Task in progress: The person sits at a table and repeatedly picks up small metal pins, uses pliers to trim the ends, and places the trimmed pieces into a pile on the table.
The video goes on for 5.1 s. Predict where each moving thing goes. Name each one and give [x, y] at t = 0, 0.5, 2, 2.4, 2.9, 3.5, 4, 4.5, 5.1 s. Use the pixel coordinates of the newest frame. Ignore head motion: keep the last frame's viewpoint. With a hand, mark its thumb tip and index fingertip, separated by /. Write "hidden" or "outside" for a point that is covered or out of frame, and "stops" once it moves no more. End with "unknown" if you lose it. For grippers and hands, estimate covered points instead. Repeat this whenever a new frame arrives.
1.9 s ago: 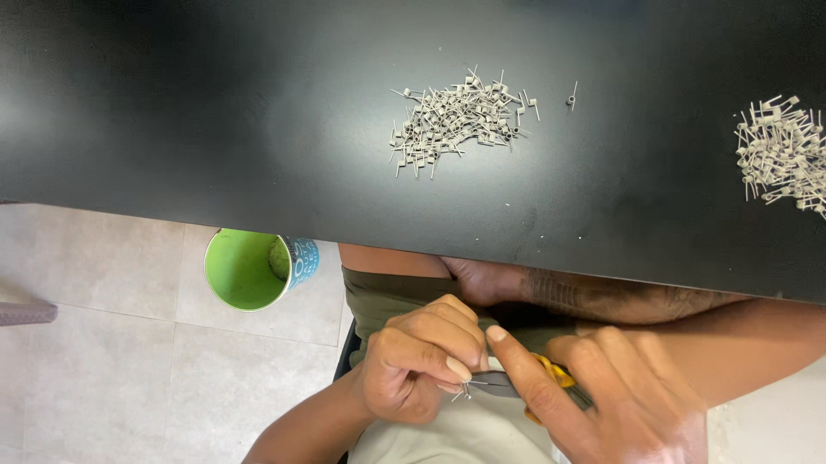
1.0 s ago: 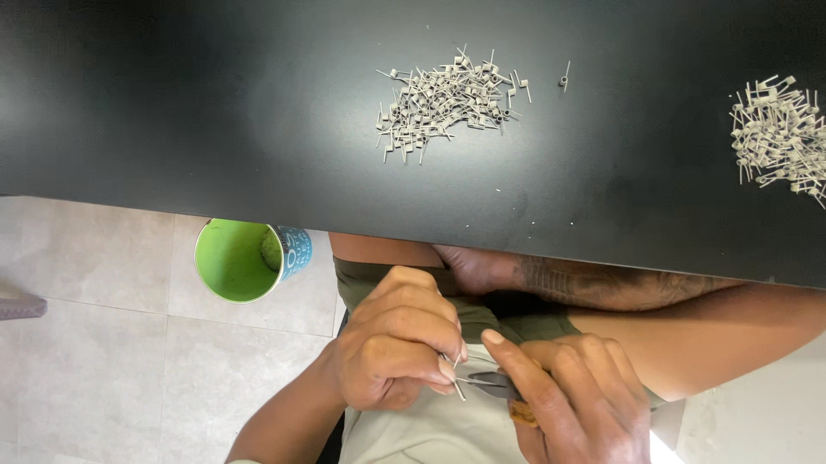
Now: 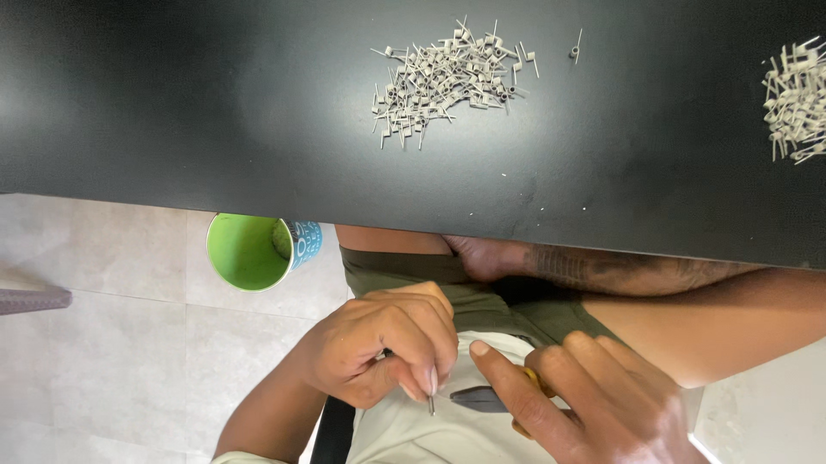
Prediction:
yellow-handled pliers: [506, 401] [520, 428] [528, 364] [522, 370] [524, 373] [618, 380] [803, 362] [674, 259] [500, 134]
yellow-handled metal rod tool: [430, 400] [442, 448] [488, 314] [485, 319] [478, 325] hidden hidden hidden hidden
small coiled metal pin: [430, 397] [447, 439] [468, 319] [463, 324] [460, 328] [541, 276] [639, 213] hidden hidden
left hand: [418, 375]/[430, 381] [437, 429]/[444, 428] [486, 309]/[469, 322] [482, 315]/[463, 328] [476, 324]/[453, 336] [602, 281]/[600, 279] [596, 302]/[543, 335] [532, 366]/[521, 382] [539, 366]/[519, 376]
right hand: [514, 385]/[476, 345] [535, 380]/[501, 378] [503, 365]/[502, 344] [496, 373]/[496, 349] [498, 374]/[499, 346] [584, 383]/[576, 343] [745, 355]/[762, 328] [664, 212]/[629, 207] [507, 111]/[488, 112]

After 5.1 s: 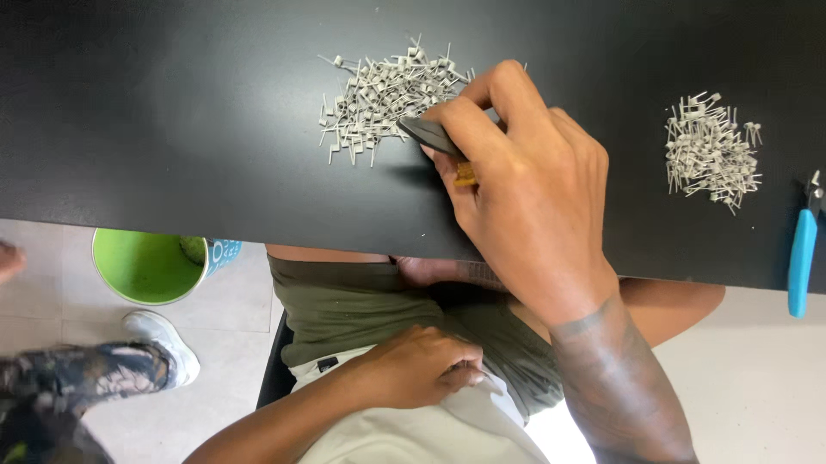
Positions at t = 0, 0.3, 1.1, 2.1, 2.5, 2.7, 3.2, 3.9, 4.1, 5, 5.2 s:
yellow-handled pliers: [452, 152] [450, 136] [415, 167] [593, 356] [549, 352] [499, 361] [487, 364] [497, 395] [506, 410] outside outside
yellow-handled metal rod tool: hidden hidden [458, 368] [455, 351] [429, 335] [414, 338] [413, 342] [407, 357] [414, 379] outside outside
small coiled metal pin: hidden hidden hidden [517, 333] [474, 313] [457, 319] [455, 324] [463, 353] [471, 379] outside outside
left hand: [476, 372]/[458, 383] [473, 371]/[454, 382] [475, 380]/[477, 383] [488, 366]/[509, 310] [459, 344]/[466, 313] [443, 344]/[451, 321] [439, 347]/[448, 328] [458, 345]/[454, 368] [462, 375]/[446, 390] outside outside
right hand: [458, 130]/[440, 130] [446, 129]/[452, 122] [427, 147]/[409, 143] [525, 336]/[528, 331] [526, 360]/[539, 319] [475, 361]/[474, 322] [463, 361]/[462, 322] [466, 392]/[456, 364] [476, 411]/[479, 375] [518, 448]/[487, 452] [531, 428]/[484, 444]

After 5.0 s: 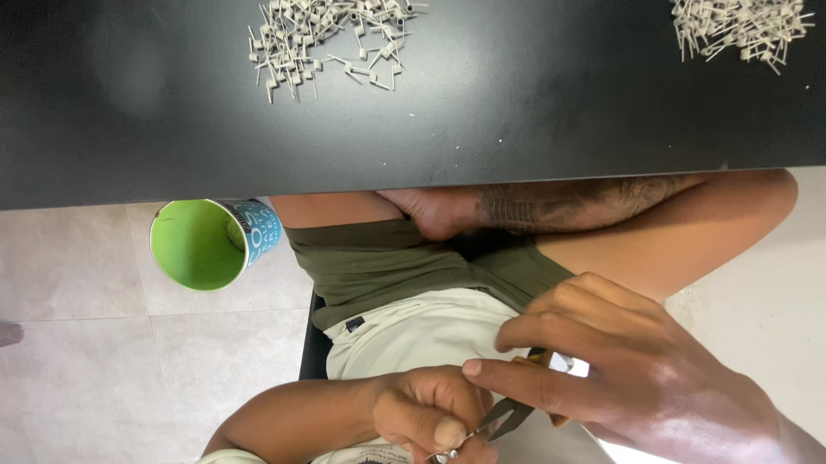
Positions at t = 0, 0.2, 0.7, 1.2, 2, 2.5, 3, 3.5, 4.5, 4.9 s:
yellow-handled pliers: [529, 393] [521, 398] [577, 304] [509, 318] [535, 306] [535, 309] [533, 296] [523, 326] [471, 318] [465, 323]
yellow-handled metal rod tool: [452, 452] [455, 446] [459, 353] [463, 266] [461, 286] [440, 308] [446, 291] [433, 287] [386, 345] [384, 346]
small coiled metal pin: [449, 452] [451, 448] [458, 354] [465, 267] [473, 272] [469, 274] [460, 255] [433, 287] [383, 347] [383, 347]
left hand: [458, 436]/[420, 440] [459, 433]/[431, 454] [459, 284]/[489, 292] [449, 272]/[461, 291] [458, 257]/[463, 310] [462, 267]/[463, 323] [441, 276]/[458, 257] [414, 285]/[419, 281] [376, 330]/[383, 339] [372, 336]/[383, 337]
right hand: [512, 367]/[474, 373] [531, 348]/[473, 366] [536, 302]/[525, 275] [481, 317]/[476, 278] [506, 307]/[498, 282] [509, 301]/[503, 286] [525, 282]/[501, 275] [517, 287]/[479, 256] [478, 288]/[424, 264] [465, 303]/[418, 270]

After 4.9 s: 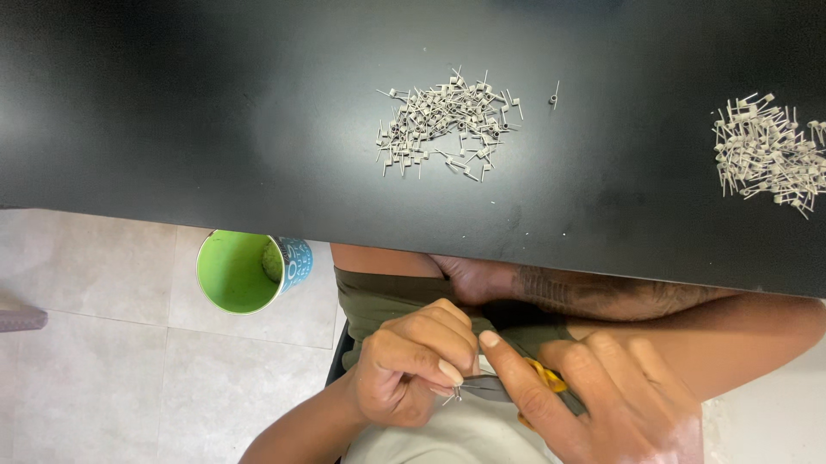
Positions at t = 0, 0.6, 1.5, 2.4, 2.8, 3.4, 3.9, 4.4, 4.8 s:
yellow-handled pliers: [529, 384] [529, 407] [506, 409] [512, 439] [575, 429] [510, 388] [513, 393] [513, 401] [535, 403]
yellow-handled metal rod tool: [457, 391] [454, 402] [442, 397] [436, 457] [436, 342] [478, 336] [481, 337] [479, 347] [493, 351]
small coiled metal pin: [456, 392] [452, 396] [441, 394] [434, 458] [475, 330] [484, 343] [483, 344] [479, 355] [494, 357]
left hand: [448, 380]/[456, 383] [449, 396]/[446, 390] [439, 378]/[433, 379] [432, 438]/[439, 435] [472, 318]/[459, 337] [478, 331]/[460, 345] [478, 332]/[461, 349] [475, 344]/[459, 355] [490, 349]/[470, 361]
right hand: [531, 365]/[491, 329] [549, 392]/[507, 344] [517, 404]/[484, 353] [538, 390]/[486, 393] [546, 416]/[529, 388] [486, 394]/[486, 365] [490, 392]/[486, 364] [490, 405]/[488, 374] [510, 403]/[504, 375]

